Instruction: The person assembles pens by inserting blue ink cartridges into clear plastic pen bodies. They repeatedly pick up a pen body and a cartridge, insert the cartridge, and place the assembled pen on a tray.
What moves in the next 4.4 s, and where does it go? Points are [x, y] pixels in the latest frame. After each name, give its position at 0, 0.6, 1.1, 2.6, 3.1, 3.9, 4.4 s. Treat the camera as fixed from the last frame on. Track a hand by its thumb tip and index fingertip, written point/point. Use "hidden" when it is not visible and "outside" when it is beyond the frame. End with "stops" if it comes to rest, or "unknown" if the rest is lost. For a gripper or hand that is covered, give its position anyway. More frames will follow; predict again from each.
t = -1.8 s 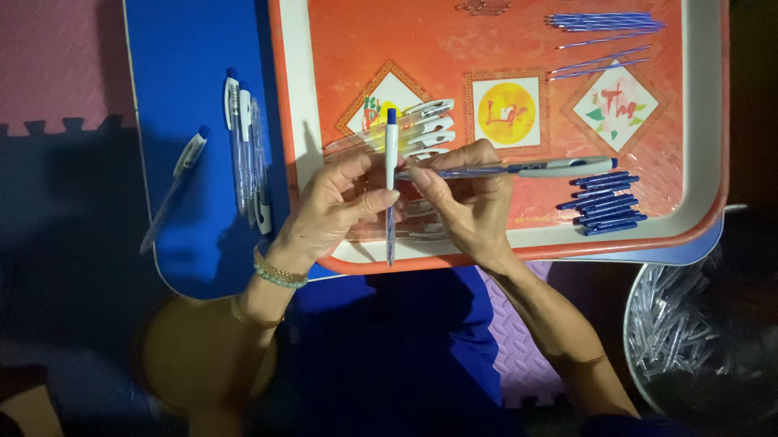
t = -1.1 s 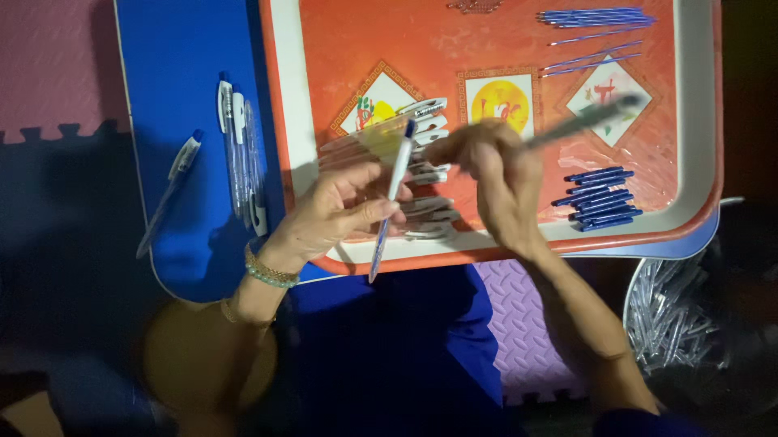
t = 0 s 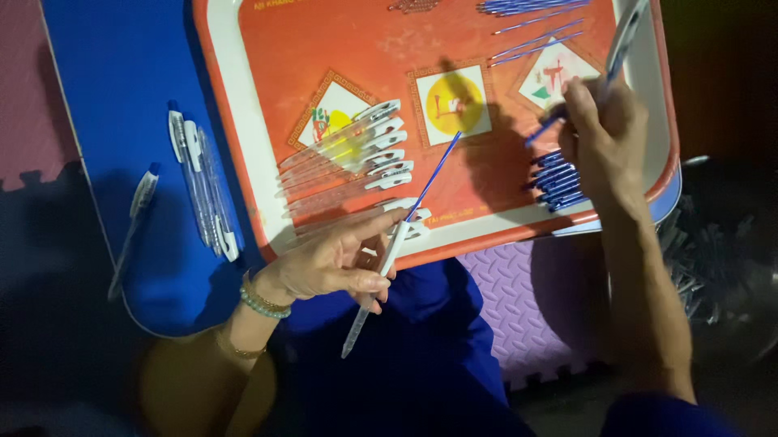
white and blue click pen: [614, 63] [522, 145] [597, 25] [441, 128] [407, 19] [419, 142] [486, 157]
clear pen body with white clip: [377, 286] [385, 282] [374, 283] [290, 154] [347, 190] hidden hidden
clear pen body with white clip: [132, 233] [132, 233] [132, 233] [132, 233] [132, 233] [136, 227] [304, 210]
blue ink cartridge: [434, 177] [447, 172] [500, 66] [522, 29] stops
blue pen plunger: [154, 168] [154, 168] [154, 168] [154, 168] [154, 168] [154, 167] [284, 131]
left hand: [384, 286]/[411, 209] [395, 279]/[421, 205] [383, 273]/[409, 203] [355, 158]/[343, 162] [360, 189]/[367, 186] [138, 224]/[131, 209] [304, 218]/[313, 171]
right hand: [570, 81]/[569, 125] [480, 164]/[466, 145] [556, 14]/[533, 60] [412, 153]/[396, 155] [408, 24]/[431, 41] [417, 136]/[400, 115] [396, 166]/[403, 187]

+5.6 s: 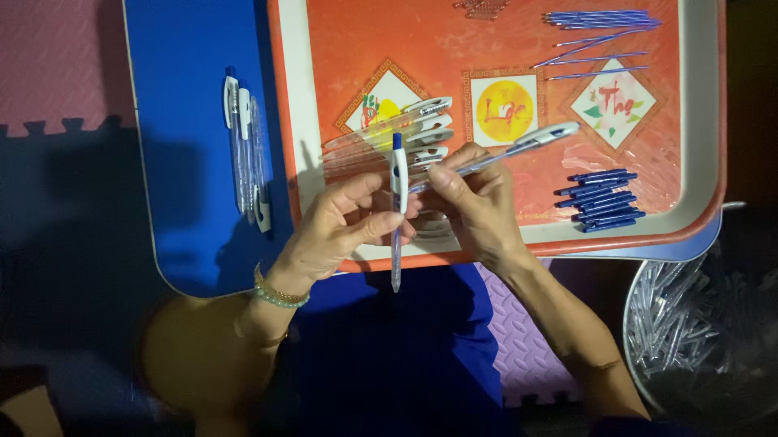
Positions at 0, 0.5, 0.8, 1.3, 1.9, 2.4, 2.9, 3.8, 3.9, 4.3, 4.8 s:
white and blue click pen: [492, 158] [507, 171] [515, 182] [519, 183] [514, 203] [471, 293] [510, 166] [584, 113] [614, 114] [675, 138] [629, 174]
clear pen body with white clip: [397, 211] [393, 214] [394, 216] [395, 221] [397, 219] [402, 221] [412, 243] [419, 277] [418, 282] [415, 287] [412, 285]
blue pen plunger: [397, 141] [395, 136] [397, 140] [405, 142] [402, 145] [408, 148] [438, 179] [491, 174] [519, 163] [569, 176] [560, 193]
blue ink cartridge: hidden hidden hidden hidden hidden hidden hidden [472, 202] [486, 199] stops
left hand: [404, 216]/[414, 180] [393, 211]/[410, 192] [396, 211]/[412, 200] [395, 216]/[417, 202] [401, 224]/[415, 192] [412, 222]/[418, 193] [416, 242]/[435, 217] [425, 277]/[453, 211] [424, 283]/[451, 220] [424, 286]/[456, 224] [420, 285]/[455, 226]
right hand: [430, 169]/[436, 176] [430, 175]/[439, 176] [424, 186]/[436, 183] [440, 186]/[449, 188] [414, 201]/[426, 199] [414, 242]/[414, 226] [450, 175]/[431, 166] [524, 130]/[504, 142] [556, 122]/[536, 135] [608, 141]/[593, 151] [582, 187]/[563, 170]

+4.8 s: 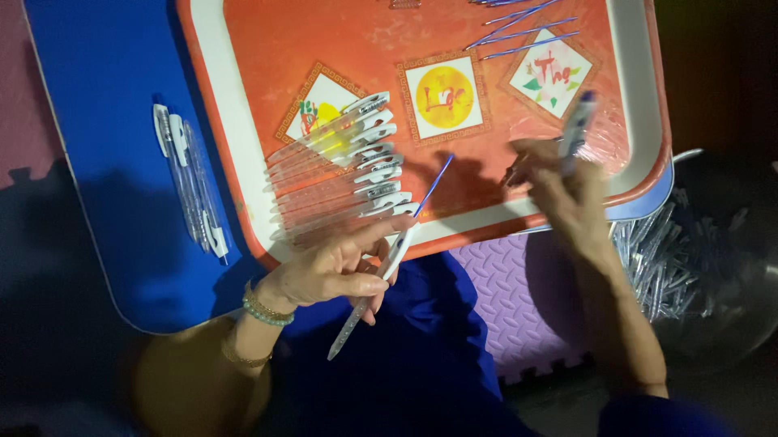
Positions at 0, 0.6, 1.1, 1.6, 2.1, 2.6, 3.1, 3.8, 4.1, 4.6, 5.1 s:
white and blue click pen: [571, 146] [562, 103] [598, 7] [494, 170] [437, 157] [428, 155] [394, 16] [426, 93] [424, 116] [473, 125] [435, 173]
clear pen body with white clip: [371, 291] [373, 290] [374, 289] [371, 290] [325, 202] [303, 195] [335, 174] hidden hidden hidden hidden
clear pen body with white clip: [176, 169] [176, 169] [176, 169] [176, 169] [176, 169] [176, 169] [176, 169] [176, 169] [188, 181] [226, 187] [305, 206]
blue pen plunger: [511, 174] [521, 157] stops
blue ink cartridge: [433, 187] [461, 183] [524, 29] [518, 36] [518, 36] [518, 36] hidden hidden hidden hidden hidden
blue pen plunger: [158, 100] [158, 100] [158, 100] [158, 100] [158, 100] [158, 100] [158, 100] [158, 100] [169, 106] [197, 104] [293, 134]
left hand: [384, 288]/[413, 223] [385, 291]/[413, 225] [384, 289]/[410, 219] [382, 284]/[405, 216] [361, 194]/[367, 205] [354, 180]/[350, 207] [342, 171]/[357, 169] [193, 194]/[170, 164] [213, 196]/[181, 170] [246, 213]/[239, 170] [319, 222]/[318, 181]
right hand: [528, 165]/[510, 151] [512, 125]/[507, 143] outside/[574, 30] [505, 166]/[510, 163] [422, 168]/[392, 183] [404, 184]/[392, 193] [392, 26]/[413, 43] [406, 98]/[412, 101] [403, 136]/[397, 127] [451, 129]/[402, 167] [352, 201]/[366, 186]

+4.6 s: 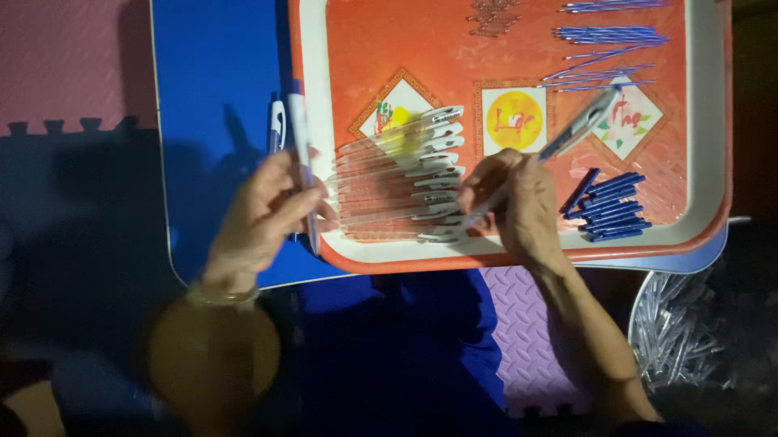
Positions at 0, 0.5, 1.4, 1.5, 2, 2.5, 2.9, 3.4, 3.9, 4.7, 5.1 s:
white and blue click pen: [553, 149] [505, 188] [486, 199] [487, 201] [448, 280] [520, 160] [471, 153] [562, 111] [609, 176] [513, 168] [577, 158]
clear pen body with white clip: [305, 166] [371, 197] [380, 209] [382, 210] [380, 207] [399, 222] [407, 246] [416, 265] [417, 268] [418, 179] [383, 164]
blue pen plunger: [295, 86] [374, 129] [385, 148] [387, 147] [382, 140] [421, 164] [439, 192] [480, 167] [631, 178] [633, 171] [633, 171]
left hand: [318, 194]/[316, 153] [381, 215]/[385, 177] [396, 221]/[399, 192] [397, 221]/[397, 192] [392, 216]/[388, 191] [409, 238]/[412, 215] [413, 257]/[424, 223] [426, 276]/[445, 208] [428, 276]/[446, 209] [460, 181]/[452, 189] [382, 158]/[422, 157]
right hand: [533, 149]/[469, 178] [419, 201]/[433, 190] [397, 199]/[416, 190] [393, 201]/[410, 192] [392, 216]/[396, 204] [452, 164]/[437, 164] [438, 178]/[428, 190] [517, 120]/[501, 126] [582, 191]/[585, 186] [483, 176]/[455, 183] [524, 178]/[510, 184]

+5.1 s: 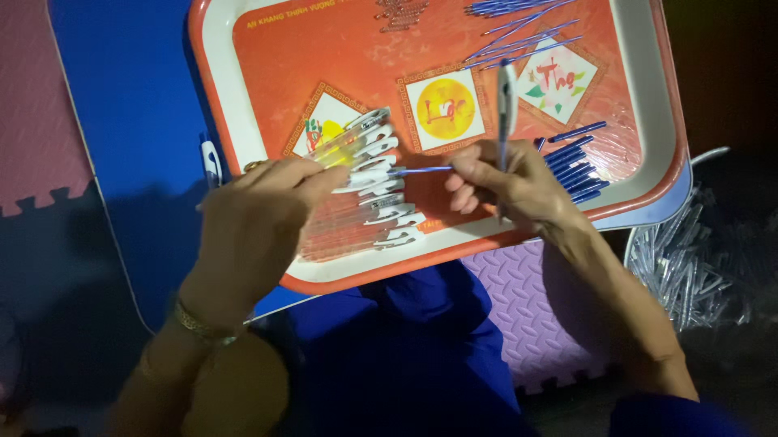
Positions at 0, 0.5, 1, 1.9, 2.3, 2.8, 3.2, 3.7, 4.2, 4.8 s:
white and blue click pen: [504, 136] [534, 129] [609, 36] [547, 103] [444, 170] [377, 147] [416, 142] [466, 137] [460, 185] [426, 187]
clear pen body with white clip: [298, 188] [317, 181] [375, 95] [330, 148] [338, 185] hidden hidden hidden hidden hidden
clear pen body with white clip: [212, 168] [212, 168] [212, 168] [212, 168] [212, 168] [212, 168] [212, 168] [216, 201] [233, 219] [312, 221]
blue ink cartridge: [422, 171] [436, 166] [511, 74] [531, 66] stops
blue pen plunger: [204, 136] [204, 136] [204, 136] [204, 136] [204, 136] [204, 136] [204, 136] [212, 143] [206, 144] [301, 157]
left hand: [302, 180]/[342, 171] [363, 187]/[359, 151] [407, 92]/[397, 93] [353, 154]/[356, 140] [369, 209]/[374, 189] [345, 200]/[326, 160] [247, 189]/[226, 155] [222, 213]/[208, 188] [249, 227]/[248, 196] [326, 226]/[324, 199]
right hand: [457, 167]/[448, 175] [482, 153]/[476, 172] [569, 61]/[561, 72] [530, 104]/[544, 101] [439, 175]/[431, 161] [356, 171]/[354, 126] [396, 164]/[392, 129] [433, 148]/[418, 162] [404, 183]/[397, 221] [348, 210]/[362, 199]

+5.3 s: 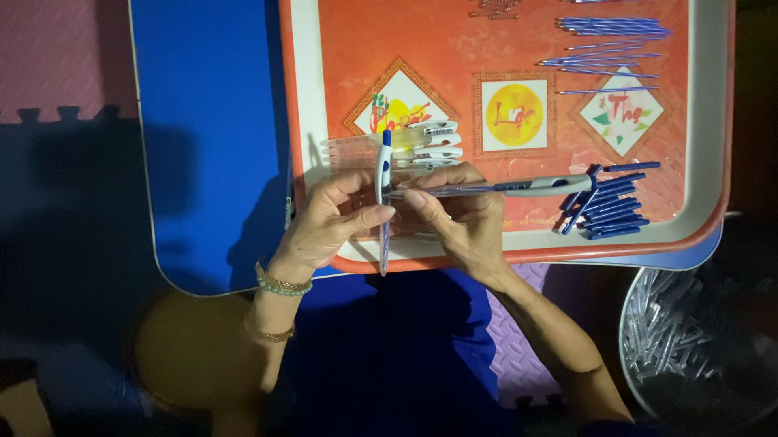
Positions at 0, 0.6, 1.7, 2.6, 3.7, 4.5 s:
white and blue click pen: [492, 188] [486, 222] [457, 120] [582, 100] [621, 148] [704, 51]
clear pen body with white clip: [384, 203] [388, 208] [402, 239] [412, 262] [407, 262] [414, 264]
blue pen plunger: [387, 138] [386, 142] [429, 181] [498, 161] hidden [554, 163]
blue ink cartridge: hidden hidden hidden [455, 196] [450, 190] [594, 80]
left hand: [394, 206]/[396, 178] [403, 211]/[393, 191] [410, 245]/[425, 190] [405, 267]/[429, 204] [401, 269]/[426, 206] [410, 264]/[437, 205]
right hand: [410, 194]/[425, 185] [397, 202]/[404, 203] [432, 153]/[425, 170] [540, 119]/[519, 129] [573, 179]/[570, 168] [671, 49]/[647, 75]

